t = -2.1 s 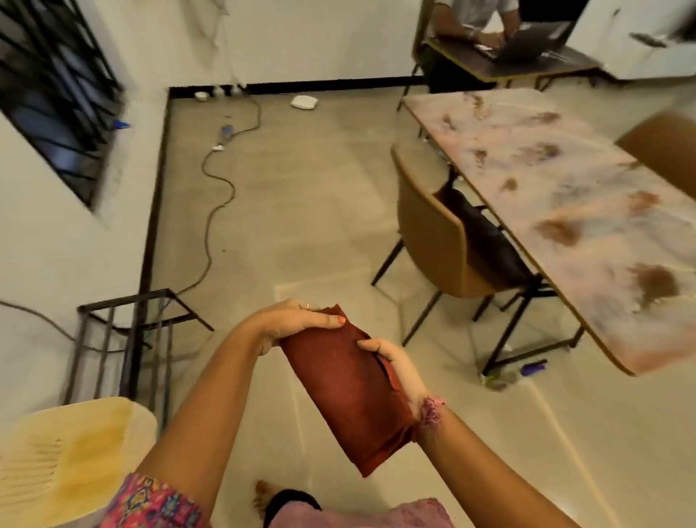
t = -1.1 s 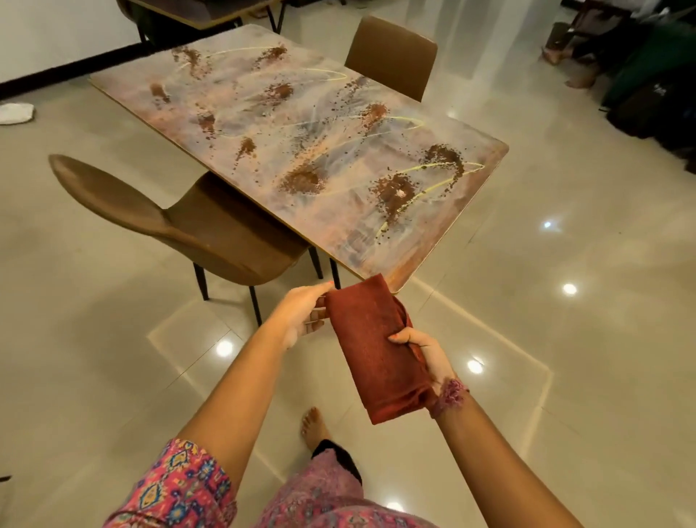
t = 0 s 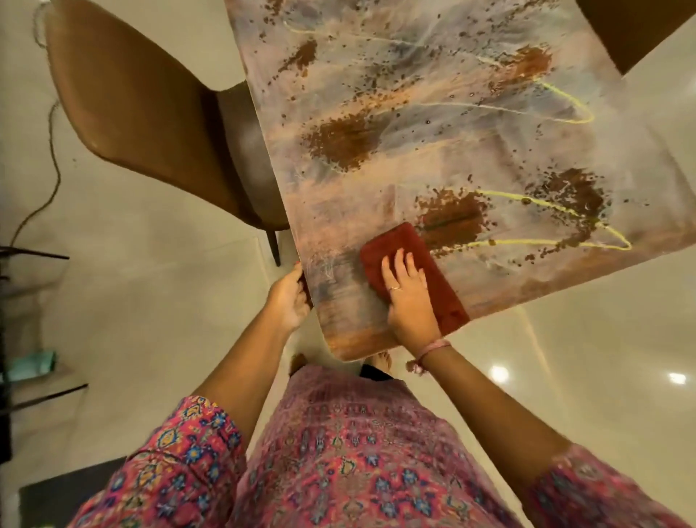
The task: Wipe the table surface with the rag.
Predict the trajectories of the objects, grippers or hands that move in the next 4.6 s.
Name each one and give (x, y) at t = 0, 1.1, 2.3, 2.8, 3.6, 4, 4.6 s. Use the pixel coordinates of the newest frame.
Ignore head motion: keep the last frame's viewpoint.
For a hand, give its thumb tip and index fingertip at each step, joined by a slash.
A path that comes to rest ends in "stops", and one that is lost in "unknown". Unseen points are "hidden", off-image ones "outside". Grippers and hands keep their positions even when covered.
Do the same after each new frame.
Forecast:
red folded rag: (414, 280) (396, 262) (332, 246) (371, 213) (434, 297) (383, 307) (510, 279)
left hand: (303, 262)/(315, 265) (304, 264)/(315, 264) (275, 262)/(307, 269) (292, 267)/(308, 267) (295, 259)/(315, 264) (301, 260)/(314, 261) (267, 254)/(268, 246)
right hand: (400, 293)/(390, 252) (396, 287)/(363, 247) (331, 270)/(303, 232) (365, 234)/(346, 192) (439, 324)/(402, 283) (390, 335)/(351, 297) (504, 308)/(486, 260)

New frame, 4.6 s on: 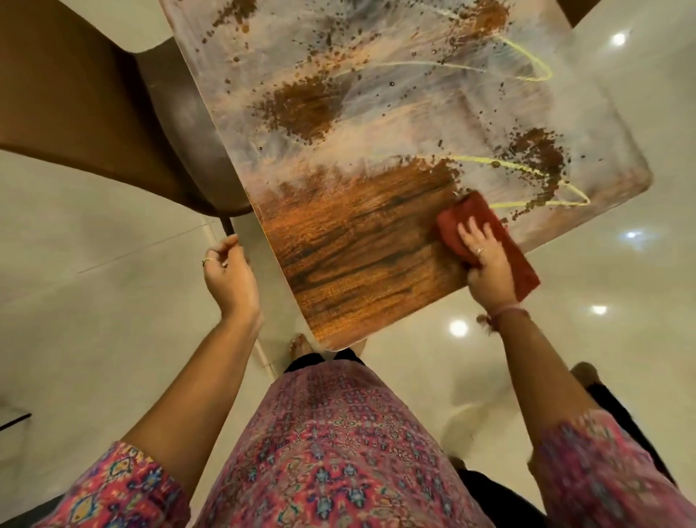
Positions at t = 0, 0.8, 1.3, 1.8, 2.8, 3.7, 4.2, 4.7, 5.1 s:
red folded rag: (487, 246) (406, 260) (481, 178) (522, 161) (493, 203) (600, 157) (604, 188) (561, 111) (599, 108)
left hand: (232, 246)/(232, 237) (310, 242)/(320, 229) (479, 296)/(420, 229) (472, 284)/(416, 239) (460, 290)/(415, 237) (551, 253)/(522, 202) (594, 221)/(538, 176) (586, 223)/(531, 179) (587, 220)/(533, 176)
right hand: (483, 274)/(462, 229) (410, 284)/(369, 250) (477, 200)/(452, 158) (514, 190)/(488, 148) (491, 229)/(463, 190) (605, 181)/(571, 147) (609, 217)/(572, 197) (543, 131)/(529, 103) (590, 133)/(564, 110)

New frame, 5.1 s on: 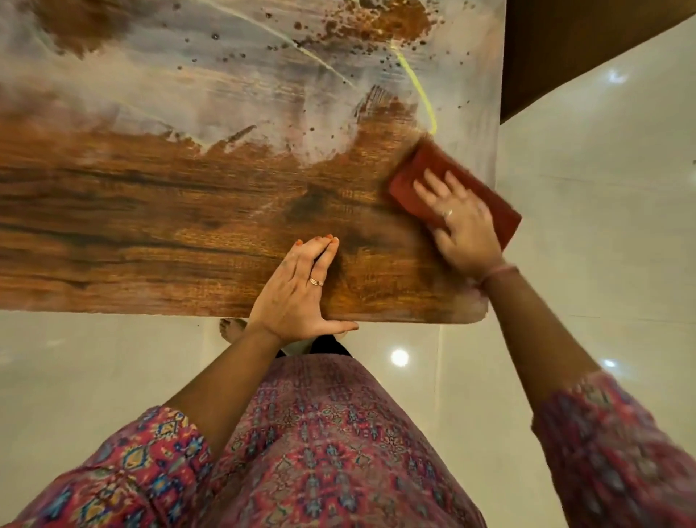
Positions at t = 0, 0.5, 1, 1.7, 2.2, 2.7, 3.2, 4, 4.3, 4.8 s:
red folded rag: (455, 201) (457, 298) (487, 131) (479, 136) (430, 257) (405, 200) (482, 73) (489, 76) (481, 191) (417, 130)
right hand: (434, 226)/(417, 182) (425, 313)/(425, 278) (468, 143)/(479, 110) (464, 148)/(470, 113) (400, 273)/(384, 239) (366, 221)/(362, 186) (464, 68)/(477, 39) (473, 75)/(490, 47) (466, 190)/(480, 160) (382, 132)/(375, 93)

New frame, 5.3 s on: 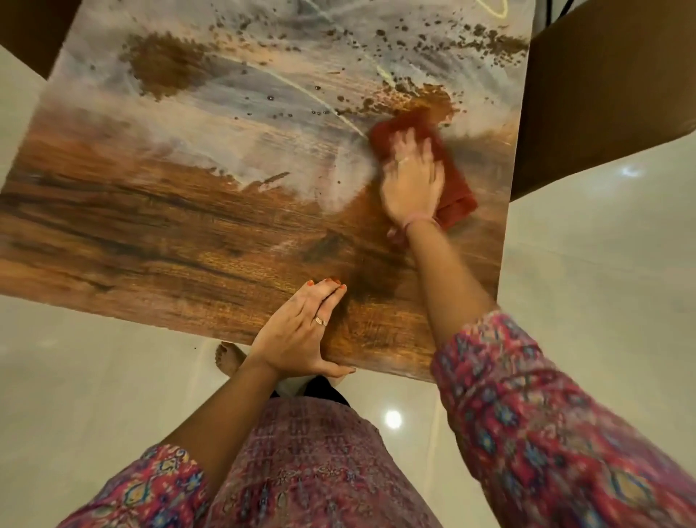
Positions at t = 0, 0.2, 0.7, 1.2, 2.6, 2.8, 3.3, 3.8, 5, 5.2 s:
red folded rag: (422, 172) (338, 242) (335, 236) (245, 266) (281, 173) (96, 205) (192, 146) (139, 72) (201, 153) (228, 123)
left hand: (355, 370)/(334, 285) (354, 371)/(332, 294) (352, 371)/(339, 300) (167, 281)/(168, 251) (24, 115)/(19, 101) (27, 112)/(59, 131) (28, 104)/(49, 116) (32, 98)/(78, 127) (11, 79)/(19, 79) (17, 85)/(27, 84)
right hand: (387, 164)/(393, 132) (318, 264)/(291, 248) (321, 257)/(291, 238) (196, 287)/(199, 250) (251, 159)/(274, 133) (55, 221)/(47, 186) (165, 134)/(188, 106) (110, 66)/(113, 41) (182, 144)/(192, 113) (200, 96)/(222, 76)

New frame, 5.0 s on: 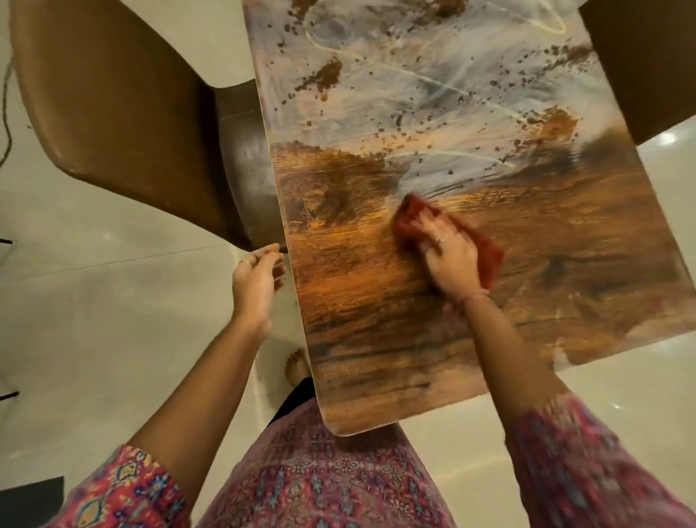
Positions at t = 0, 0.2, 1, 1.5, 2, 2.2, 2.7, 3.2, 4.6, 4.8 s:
red folded rag: (448, 242) (450, 208) (374, 245) (339, 207) (397, 123) (314, 197) (323, 67) (308, 154) (418, 147) (382, 143)
left hand: (272, 251)/(276, 247) (285, 253)/(295, 249) (288, 235)/(298, 234) (280, 235)/(292, 235) (278, 229)/(290, 231) (277, 227)/(287, 231) (278, 229)/(288, 231) (279, 228)/(286, 230) (272, 208)/(284, 220) (265, 215)/(280, 226)
right hand: (423, 242)/(417, 213) (417, 197)/(422, 172) (355, 256)/(334, 230) (312, 225)/(296, 199) (364, 116)/(367, 92) (288, 218)/(268, 193) (291, 70)/(287, 50) (284, 164)/(267, 143) (393, 148)/(389, 124) (349, 150)/(347, 124)

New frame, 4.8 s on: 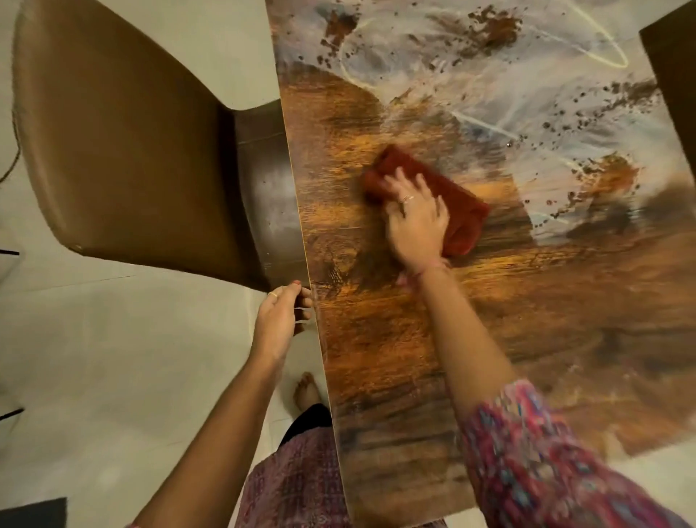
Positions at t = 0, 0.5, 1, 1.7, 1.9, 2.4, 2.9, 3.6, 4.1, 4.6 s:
red folded rag: (425, 200) (551, 236) (546, 276) (634, 226) (687, 161) (666, 215) (687, 257) outside (667, 104) (670, 117)
left hand: (293, 280)/(310, 294) (312, 257)/(330, 275) (470, 254)/(493, 273) (562, 248)/(572, 265) (584, 244)/(592, 261) (597, 233)/(594, 233) (585, 231)/(588, 232) (586, 229)/(588, 230) (584, 230)/(587, 230) (585, 230)/(582, 232)
right hand: (388, 206)/(386, 176) (526, 235)/(522, 204) (523, 294)/(505, 270) (607, 235)/(594, 213) (662, 161)/(660, 135) (642, 203)/(637, 189) (656, 253)/(644, 225) outside (642, 93)/(635, 70) (647, 110)/(645, 87)

